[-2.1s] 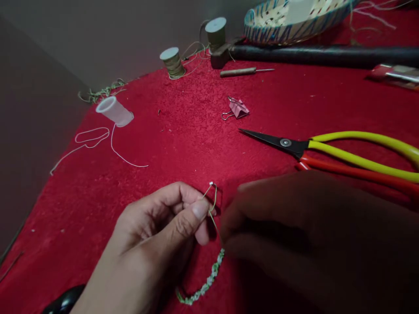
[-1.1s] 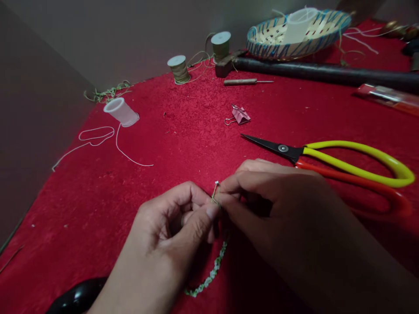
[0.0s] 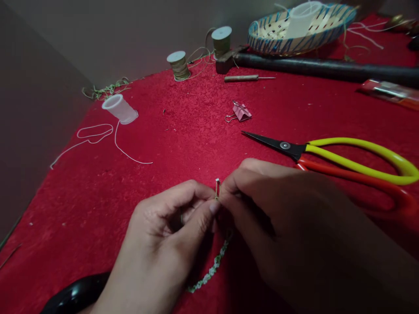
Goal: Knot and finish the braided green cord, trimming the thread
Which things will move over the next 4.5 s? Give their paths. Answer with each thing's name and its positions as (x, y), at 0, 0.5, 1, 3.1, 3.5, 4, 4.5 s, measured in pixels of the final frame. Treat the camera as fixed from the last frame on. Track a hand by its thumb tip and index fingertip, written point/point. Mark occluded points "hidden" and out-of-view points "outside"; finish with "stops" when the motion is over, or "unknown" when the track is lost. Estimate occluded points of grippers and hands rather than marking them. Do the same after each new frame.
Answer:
braided green and white cord: (206, 278) (207, 276) (206, 275) (208, 291) (206, 291) (206, 284) (205, 284)
left hand: (241, 178)/(227, 197) (240, 212)/(221, 219) (238, 211)/(223, 215) (231, 206)/(217, 232) (232, 200)/(220, 232) (227, 199)/(216, 232) (229, 199)/(221, 213)
right hand: (246, 191)/(242, 230) (229, 203)/(220, 211) (221, 201)/(212, 203) (257, 210)/(270, 221) (247, 211)/(233, 190) unknown

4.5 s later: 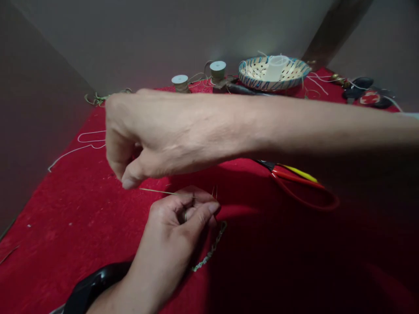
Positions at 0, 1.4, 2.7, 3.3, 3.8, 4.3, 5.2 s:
left hand: (224, 198)/(217, 209) (226, 195)/(212, 217) (220, 193)/(218, 205) (228, 199)/(218, 211) (222, 198)/(218, 207) (223, 198)/(215, 213) (226, 199)/(214, 217)
right hand: (135, 180)/(143, 180) (208, 176)/(207, 180) (212, 188)/(210, 188) (219, 183)/(200, 173) (224, 183)/(217, 183) (236, 192)/(227, 206) (224, 198)/(221, 187)

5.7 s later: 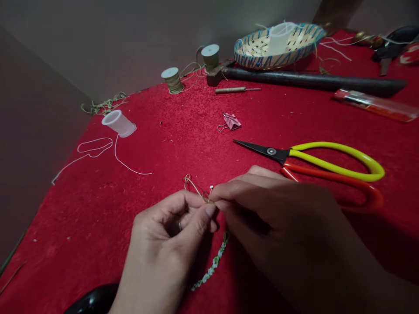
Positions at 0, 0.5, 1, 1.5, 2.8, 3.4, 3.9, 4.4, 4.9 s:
braided green and white cord: (208, 275) (206, 276) (206, 277) (206, 277) (208, 277) (208, 275) (208, 274) (210, 267) (212, 264)
left hand: (229, 202)/(216, 224) (214, 203)/(204, 233) (219, 205)/(206, 226) (219, 203)/(212, 228) (222, 206)/(214, 218) (224, 204)/(215, 221) (215, 200)/(215, 221) (216, 189)/(212, 217) (216, 190)/(213, 217)
right hand: (234, 204)/(231, 232) (245, 220)/(239, 225) unknown

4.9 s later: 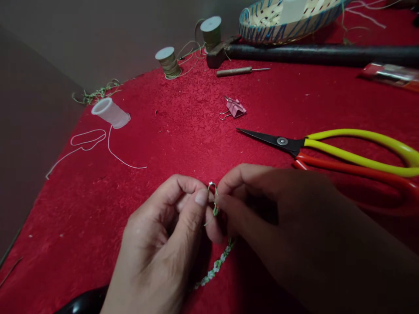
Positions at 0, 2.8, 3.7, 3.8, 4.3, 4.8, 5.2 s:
braided green and white cord: (211, 274) (212, 286) (212, 292) (212, 291) (210, 294) (209, 293) (208, 290)
left hand: (216, 187)/(213, 217) (221, 197)/(213, 228) (231, 203)/(212, 216) (231, 200)/(213, 224) (225, 199)/(211, 223) (227, 197)/(216, 224) (227, 198)/(215, 225)
right hand: (228, 196)/(228, 239) (219, 203)/(215, 234) (244, 205)/(238, 229) (240, 198)/(234, 222) (221, 196)/(209, 223) (224, 210)/(215, 228) (226, 201)/(215, 227)

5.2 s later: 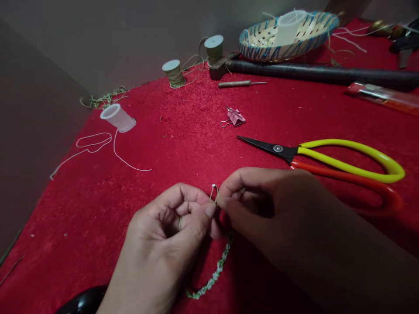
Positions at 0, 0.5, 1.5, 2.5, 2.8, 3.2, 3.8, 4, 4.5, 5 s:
right hand: (226, 202)/(216, 226) (212, 194)/(210, 198) (220, 208)/(229, 193) (230, 200)/(219, 227) (232, 206)/(233, 230) (229, 205)/(220, 214) (220, 204)/(216, 224) (219, 202)/(218, 228) (227, 200)/(223, 227) (211, 199)/(204, 204)

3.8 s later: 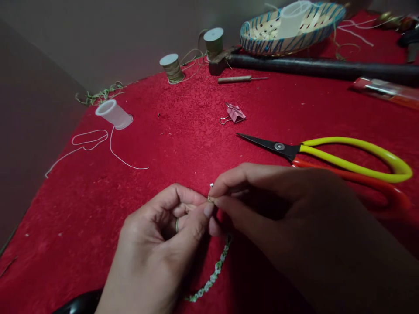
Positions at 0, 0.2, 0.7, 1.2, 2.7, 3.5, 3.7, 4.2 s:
braided green and white cord: (208, 284) (208, 284) (207, 285) (207, 284) (207, 289) (208, 291) (208, 292) (208, 296)
left hand: (228, 203)/(215, 223) (226, 203)/(213, 223) (226, 198)/(215, 219) (230, 200)/(218, 221) (229, 198)/(221, 212) (228, 199)/(217, 226) (226, 197)/(215, 231) unknown
right hand: (219, 204)/(214, 226) (217, 202)/(216, 230) (226, 200)/(221, 228) (209, 199)/(202, 204) (225, 202)/(208, 220) (243, 215)/(226, 238) (242, 216)/(225, 240) (200, 199)/(182, 187)

